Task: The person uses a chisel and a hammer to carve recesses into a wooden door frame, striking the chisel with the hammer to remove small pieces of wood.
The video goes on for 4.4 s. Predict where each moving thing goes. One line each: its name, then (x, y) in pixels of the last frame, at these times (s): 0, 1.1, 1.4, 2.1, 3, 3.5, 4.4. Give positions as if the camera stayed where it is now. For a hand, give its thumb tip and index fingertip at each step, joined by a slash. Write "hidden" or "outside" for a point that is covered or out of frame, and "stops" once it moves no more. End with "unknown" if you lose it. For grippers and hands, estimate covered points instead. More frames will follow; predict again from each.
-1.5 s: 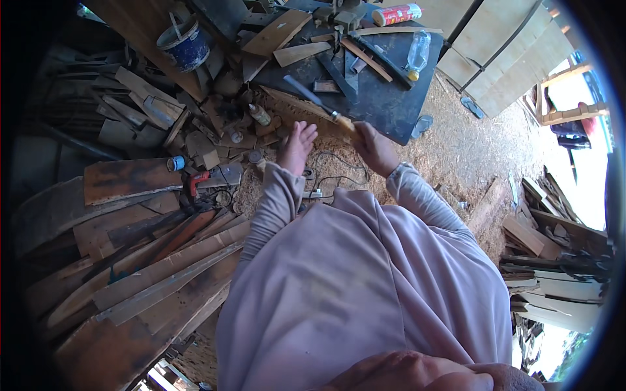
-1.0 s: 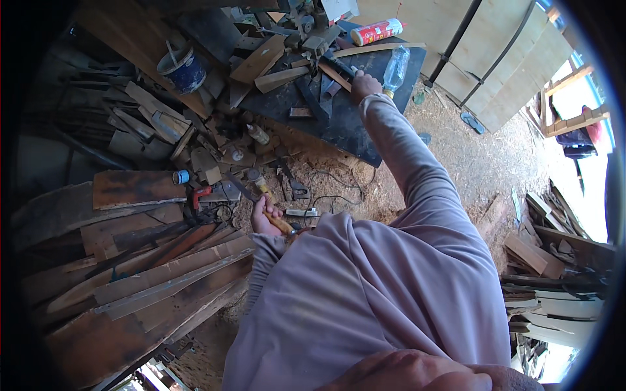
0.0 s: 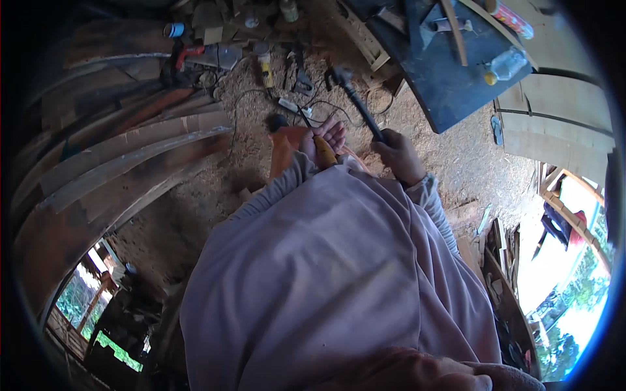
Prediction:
black claw hammer: (359, 105) hidden hidden hidden (266, 146) (266, 140) (271, 144)
white power strip with cable: (294, 107) (294, 107) (291, 108) (285, 104) (285, 104) (285, 104) (281, 118)
right hand: (375, 144)/(378, 145) (290, 121)/(299, 109) (290, 116)/(295, 103) (324, 119)/(329, 120) (313, 118)/(313, 118) (285, 145)/(285, 144) (285, 128)/(288, 123)

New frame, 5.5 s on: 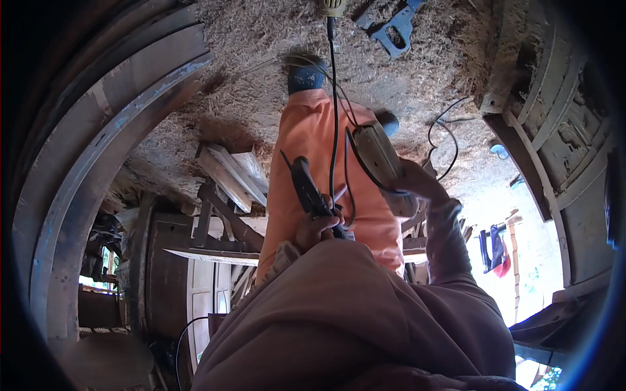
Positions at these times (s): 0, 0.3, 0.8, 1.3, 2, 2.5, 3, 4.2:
chisel with yellow wooden handle: (295, 178) (301, 173) (307, 176) (303, 179) (321, 215) (285, 321) (258, 352) (169, 342)
black claw hammer: (315, 198) (317, 191) (321, 189) (318, 191) (322, 202) (256, 322) (220, 349) (173, 344)
white power strip with cable: (384, 168) (350, 200) (350, 205) (341, 205) (343, 246) (302, 334) (239, 357) (161, 346)
yellow angle grinder with black cord: (334, 5) (334, 5) (334, 5) outside (464, 147) outside outside (96, 329)
left hand: (334, 220)/(331, 202) (336, 212)/(336, 198) (344, 216)/(334, 196) (336, 218)/(337, 194) (348, 245)/(353, 212) (301, 334)/(282, 312) (242, 355)/(227, 341) (174, 347)/(165, 333)
right hand: (386, 185)/(382, 171) (343, 233)/(358, 203) (392, 125)/(392, 119) outside (466, 132)/(451, 109) outside outside/(176, 383) (101, 334)/(98, 324)

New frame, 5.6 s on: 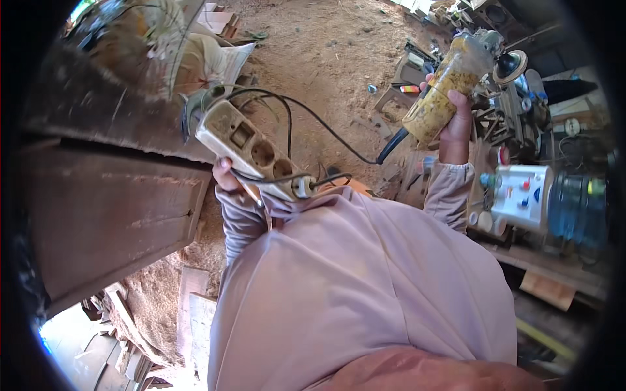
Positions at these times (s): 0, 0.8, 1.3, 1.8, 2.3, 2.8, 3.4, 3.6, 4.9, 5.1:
chisel with yellow wooden handle: (249, 190) (251, 57) outside outside outside outside outside outside hidden hidden
black claw hammer: (196, 109) (221, 16) outside outside outside outside outside outside hidden hidden
white power strip with cable: (252, 152) (256, 37) outside outside outside outside outside outside outside outside
yellow angle grinder with black cord: (452, 86) outside outside outside outside outside outside outside hidden hidden
left hand: (219, 161)/(233, 122) (240, 37)/(241, 28) outside outside outside outside outside outside outside outside
right hand: (453, 85)/(438, 65) outside outside outside outside outside outside outside unknown

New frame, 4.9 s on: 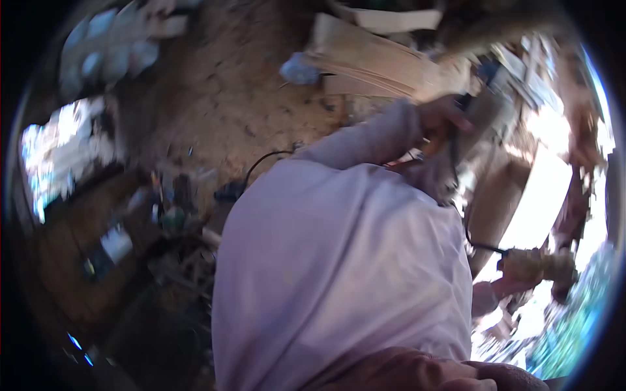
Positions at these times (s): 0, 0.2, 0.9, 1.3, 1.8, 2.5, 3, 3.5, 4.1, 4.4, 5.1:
chisel with yellow wooden handle: hidden hidden (374, 95) (378, 91) (384, 84) (469, 116) (519, 125) (542, 152) (526, 211) (518, 209) (519, 210)
black claw hammer: hidden hidden (430, 25) (464, 28) (475, 36) (538, 97) (561, 116) (550, 169) (535, 205) (526, 201) (525, 205)
white power strip with cable: (474, 127) (428, 130) (407, 84) (422, 84) (428, 86) (498, 119) (535, 135) (552, 160) (524, 219) (517, 216) (520, 216)
yellow angle grinder with black cord: hidden hidden (520, 246) (491, 306) (458, 321) (490, 312) (522, 283) (531, 277) (524, 269) (518, 264) (530, 261)
left hand: (469, 130)/(483, 118) (410, 99)/(434, 97) (390, 60)/(418, 58) (412, 57)/(445, 64) (421, 49)/(450, 65) (503, 101)/(514, 112) (542, 115)/(546, 126) (560, 148)/(559, 153) (530, 214)/(529, 212) (522, 211)/(522, 207) (523, 214)/(523, 208)

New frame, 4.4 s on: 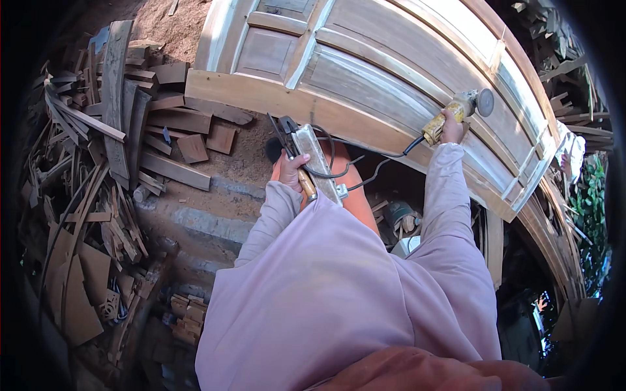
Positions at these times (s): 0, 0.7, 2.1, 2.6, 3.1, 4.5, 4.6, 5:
chisel with yellow wooden handle: (298, 168) (300, 167) (252, 175) (267, 173) (283, 207) (176, 244) (167, 248) (143, 264)
black claw hammer: (291, 140) (295, 145) (253, 164) (262, 162) (276, 193) (175, 229) (168, 235) (142, 252)
white power strip with cable: (317, 165) (319, 159) (404, 101) (437, 74) (434, 59) (313, 23) (277, 44) (278, 89)
yellow angle grinder with black cord: (452, 116) (446, 105) (450, 102) stops
left hand: (305, 156)/(306, 144) (310, 155)/(306, 144) (260, 164)/(259, 156) (270, 164)/(270, 158) (280, 191)/(280, 180) (182, 237)/(180, 222) (176, 244)/(173, 229) (147, 261)/(145, 246)
right hand: (444, 110)/(447, 114) (411, 112)/(428, 109) (396, 84)/(394, 88) (429, 70)/(429, 63) (430, 48)/(412, 41) (273, 34)/(290, 2) (242, 57)/(251, 24) (234, 104)/(249, 79)

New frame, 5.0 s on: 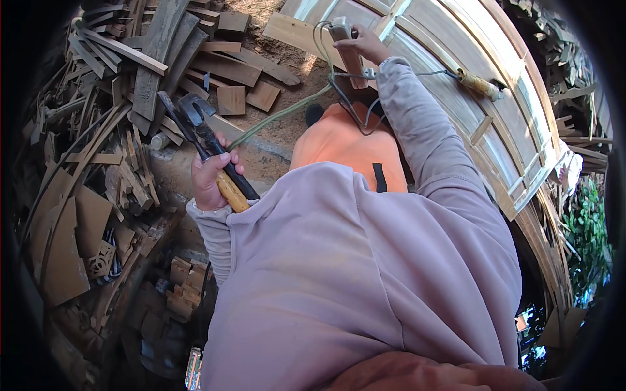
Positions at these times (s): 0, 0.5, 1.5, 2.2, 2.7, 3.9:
chisel with yellow wooden handle: (210, 164) (183, 152) (209, 262) outside (149, 278) (259, 233)
black claw hammer: (215, 149) (184, 129) (206, 234) outside (160, 269) (263, 225)
white power strip with cable: (348, 53) (446, 43) (484, 116) (403, 181) (262, 165) (293, 184)
left hand: (222, 159)/(219, 143) (194, 138)/(193, 125) (227, 233)/(197, 197) outside (139, 266)/(142, 266) (273, 229)/(267, 227)
right hand: (330, 47)/(339, 34) (444, 53)/(460, 43) (501, 145)/(516, 124) (384, 56)/(370, 39) (509, 163)/(504, 167) (463, 142)/(465, 134)

